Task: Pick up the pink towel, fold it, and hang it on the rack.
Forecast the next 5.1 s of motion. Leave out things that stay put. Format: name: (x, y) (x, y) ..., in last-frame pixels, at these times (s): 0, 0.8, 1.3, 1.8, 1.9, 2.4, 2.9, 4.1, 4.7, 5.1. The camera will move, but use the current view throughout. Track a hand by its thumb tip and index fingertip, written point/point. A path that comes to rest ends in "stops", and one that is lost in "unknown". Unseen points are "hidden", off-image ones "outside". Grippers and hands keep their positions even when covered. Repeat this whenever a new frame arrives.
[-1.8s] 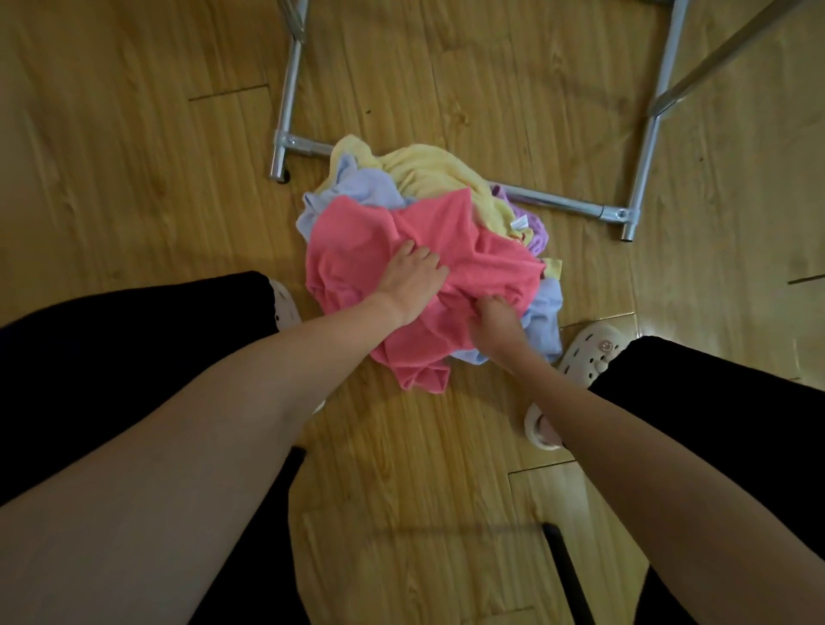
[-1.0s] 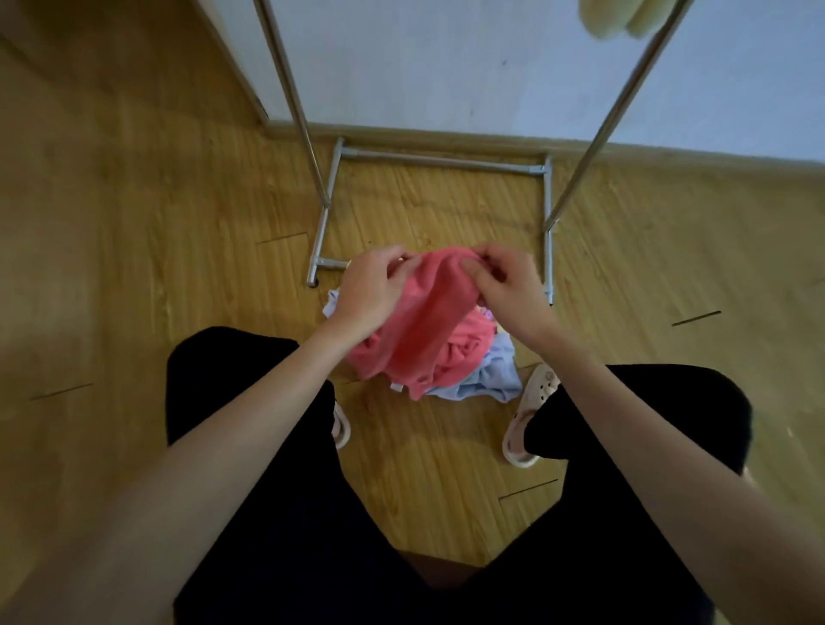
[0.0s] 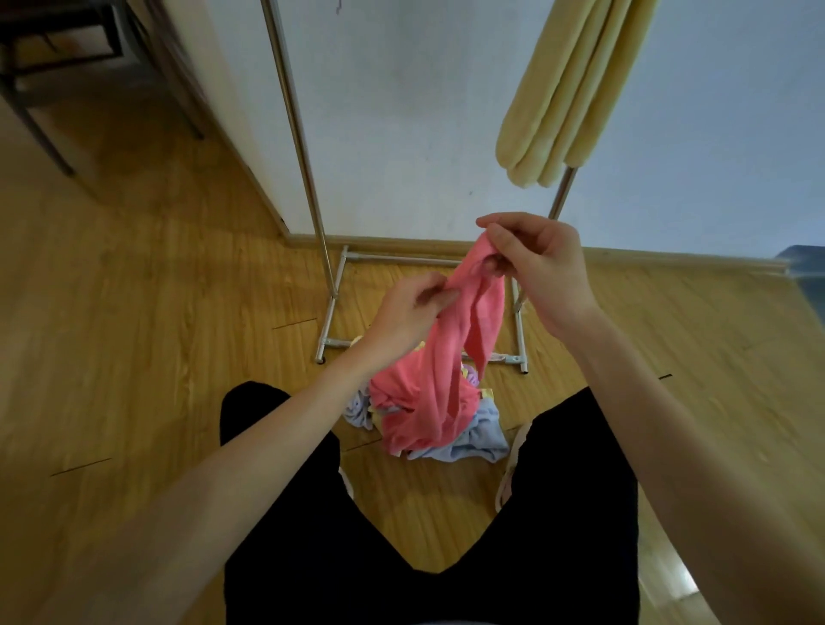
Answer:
pink towel: (454, 329) (434, 340) (441, 319) (406, 331) (409, 332) (406, 326) (416, 327) (402, 318) (413, 324) (434, 309)
left hand: (452, 292)/(461, 298) (429, 256)/(435, 252) (446, 347)/(446, 331) (387, 250)/(389, 250) (391, 250)/(393, 247) (373, 245)/(383, 237) (366, 228)/(376, 221) (377, 175)/(382, 162) (338, 221)/(356, 210) (362, 197)/(372, 200)
right hand: (490, 233)/(479, 225) (483, 226)/(469, 239) (476, 221)/(459, 224) (494, 277)/(493, 258) (500, 282)/(490, 275) (479, 312)/(473, 284) (490, 280)/(488, 273) (447, 265)/(464, 264) (485, 256)/(489, 255) (522, 184)/(512, 174)

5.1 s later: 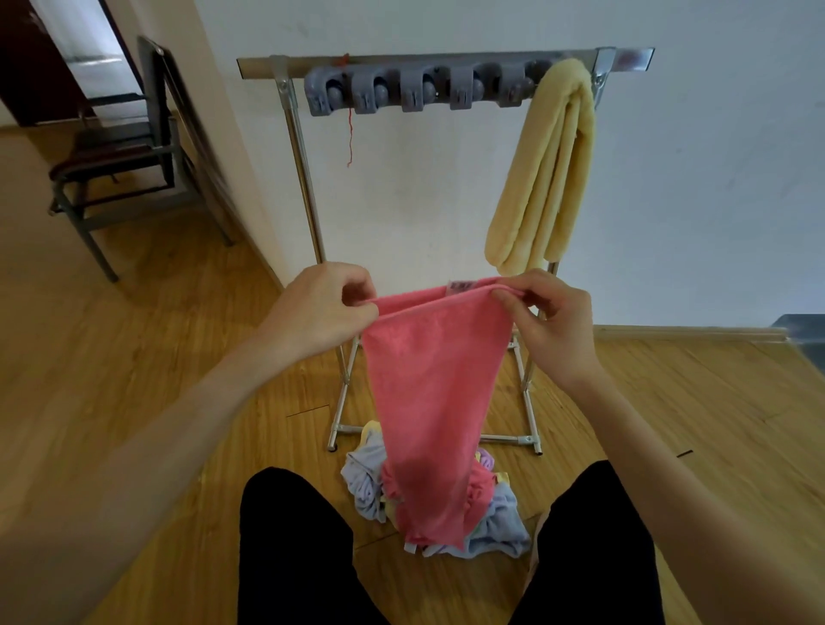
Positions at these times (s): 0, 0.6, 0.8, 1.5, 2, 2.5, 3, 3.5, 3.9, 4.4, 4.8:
pink towel: (434, 393) (452, 431) (458, 434) (443, 419) (442, 422) (436, 365) (447, 349) (432, 391) (434, 394) (449, 366) (470, 292)
left hand: (373, 306)/(381, 309) (400, 393)/(456, 387) (424, 389)/(450, 392) (441, 336)/(439, 340) (449, 329)/(440, 328) (436, 278)/(403, 206) (442, 399)/(435, 389) (452, 362)/(453, 361) (457, 365)/(452, 376) (445, 346)/(444, 354) (419, 279)/(430, 269)
right hand: (497, 291)/(488, 284) (477, 316)/(474, 308) (476, 321)/(475, 317) (465, 327)/(460, 323) (461, 348)/(457, 328) (468, 232)/(462, 223) (503, 213)/(501, 205) (534, 392)/(545, 377) (482, 373)/(465, 370) (480, 339)/(470, 343) (529, 275)/(528, 270)

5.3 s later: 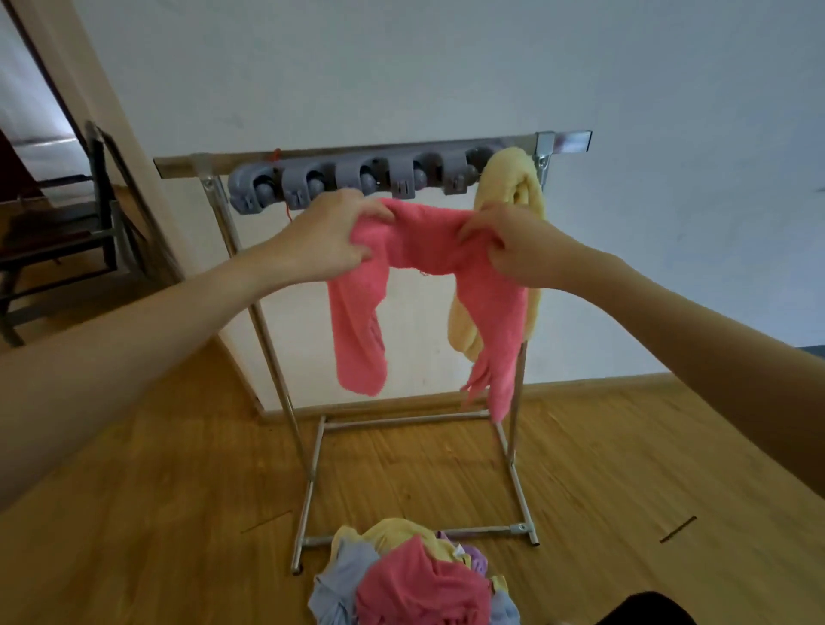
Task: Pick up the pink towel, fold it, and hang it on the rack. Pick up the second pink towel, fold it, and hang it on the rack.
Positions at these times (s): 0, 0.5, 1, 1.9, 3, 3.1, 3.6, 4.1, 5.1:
pink towel: (425, 237) (465, 102) (464, 218) (463, 276) (425, 360) (428, 375) hidden hidden (449, 298)
pink towel: (421, 589) (421, 589) (421, 589) (421, 589) (421, 589) (421, 589) (421, 589) (430, 624) (429, 611)
left hand: (369, 247)/(394, 214) (410, 151)/(433, 111) (433, 190)/(465, 144) (447, 314)/(430, 296) (425, 367)/(415, 370) (422, 392)/(417, 389) (396, 558)/(402, 551) (437, 583)/(441, 573) (401, 558)/(407, 551)
right hand: (498, 241)/(457, 242) (491, 176)/(490, 136) (483, 245)/(482, 191) (475, 300)/(495, 260) (461, 345)/(465, 317) (461, 369)/(466, 345) (465, 573)/(457, 558) (470, 594)/(468, 571) (474, 600)/(467, 596)

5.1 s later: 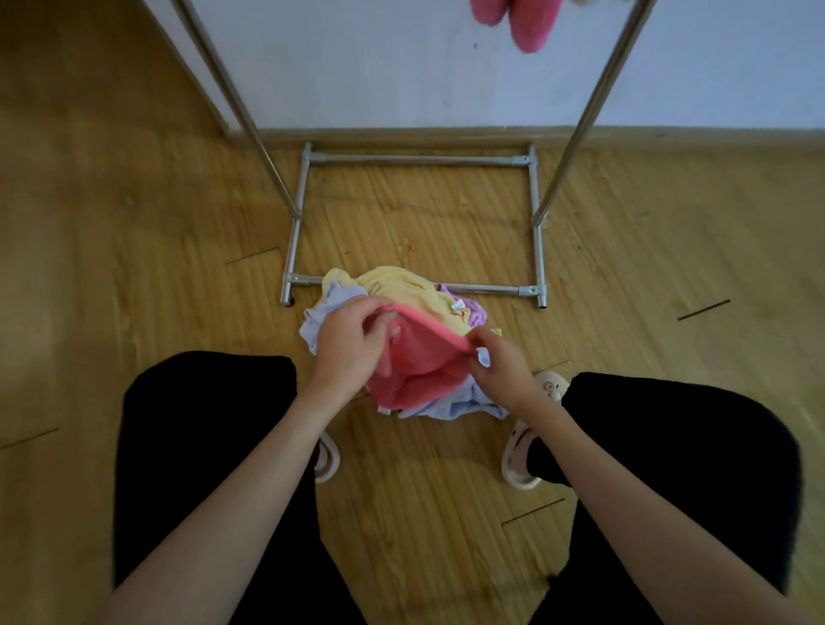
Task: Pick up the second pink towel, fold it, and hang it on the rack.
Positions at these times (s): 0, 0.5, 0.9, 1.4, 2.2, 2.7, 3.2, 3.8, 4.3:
left hand: (388, 310)/(397, 303) (391, 278)/(411, 257) (335, 383)/(326, 322) (113, 234)/(159, 218) unknown
right hand: (473, 358)/(467, 354) (434, 340)/(412, 326) (486, 253)/(482, 274) (591, 292)/(592, 309) unknown

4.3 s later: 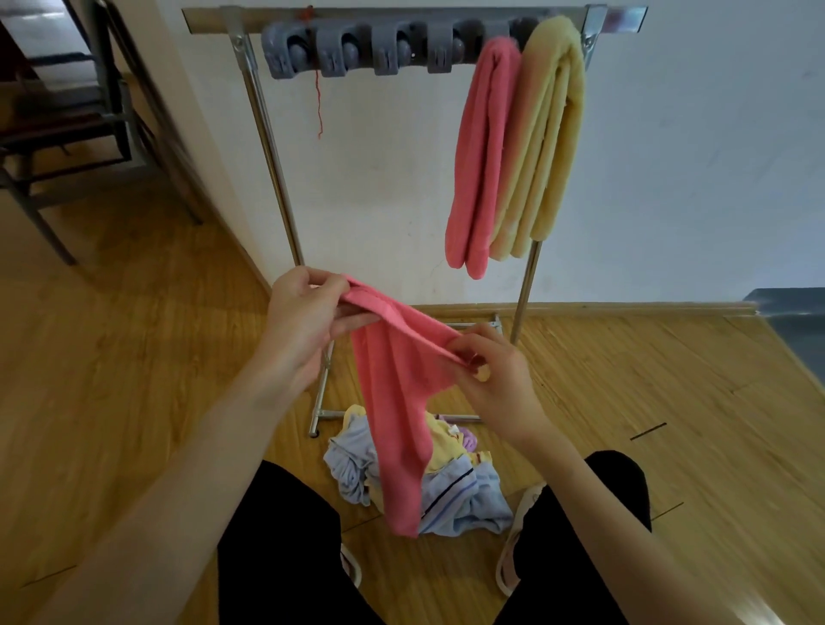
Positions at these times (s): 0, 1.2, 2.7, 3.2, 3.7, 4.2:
pink towel: (400, 393) (445, 425) (433, 411) (431, 383) (458, 367) (404, 417)
left hand: (347, 286)/(353, 278) (394, 362)/(444, 369) (454, 298)/(440, 302) (429, 389)/(397, 323) (431, 415)/(426, 417) (442, 368)/(449, 377)
right hand: (446, 362)/(442, 355) (485, 301)/(477, 291) (461, 319)/(453, 291) (456, 299)/(455, 279) (526, 272)/(527, 257) (499, 449)/(501, 409)

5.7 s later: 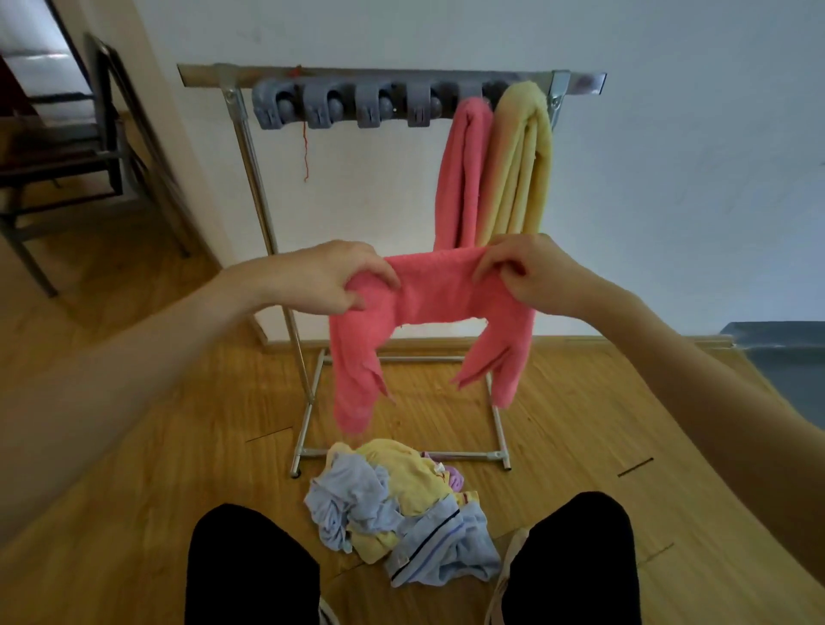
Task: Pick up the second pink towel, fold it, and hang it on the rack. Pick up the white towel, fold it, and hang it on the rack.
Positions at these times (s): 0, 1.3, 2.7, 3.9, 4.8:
pink towel: (432, 286) (441, 192) (491, 193) (467, 220) hidden
left hand: (369, 302)/(403, 288) (455, 113)/(473, 77) (478, 241)/(450, 228) (428, 249)/(414, 240) (388, 484)/(390, 488)
right hand: (514, 267)/(475, 280) (482, 161)/(480, 129) (504, 248)/(498, 221) (461, 272)/(451, 245) (446, 497)/(439, 488)

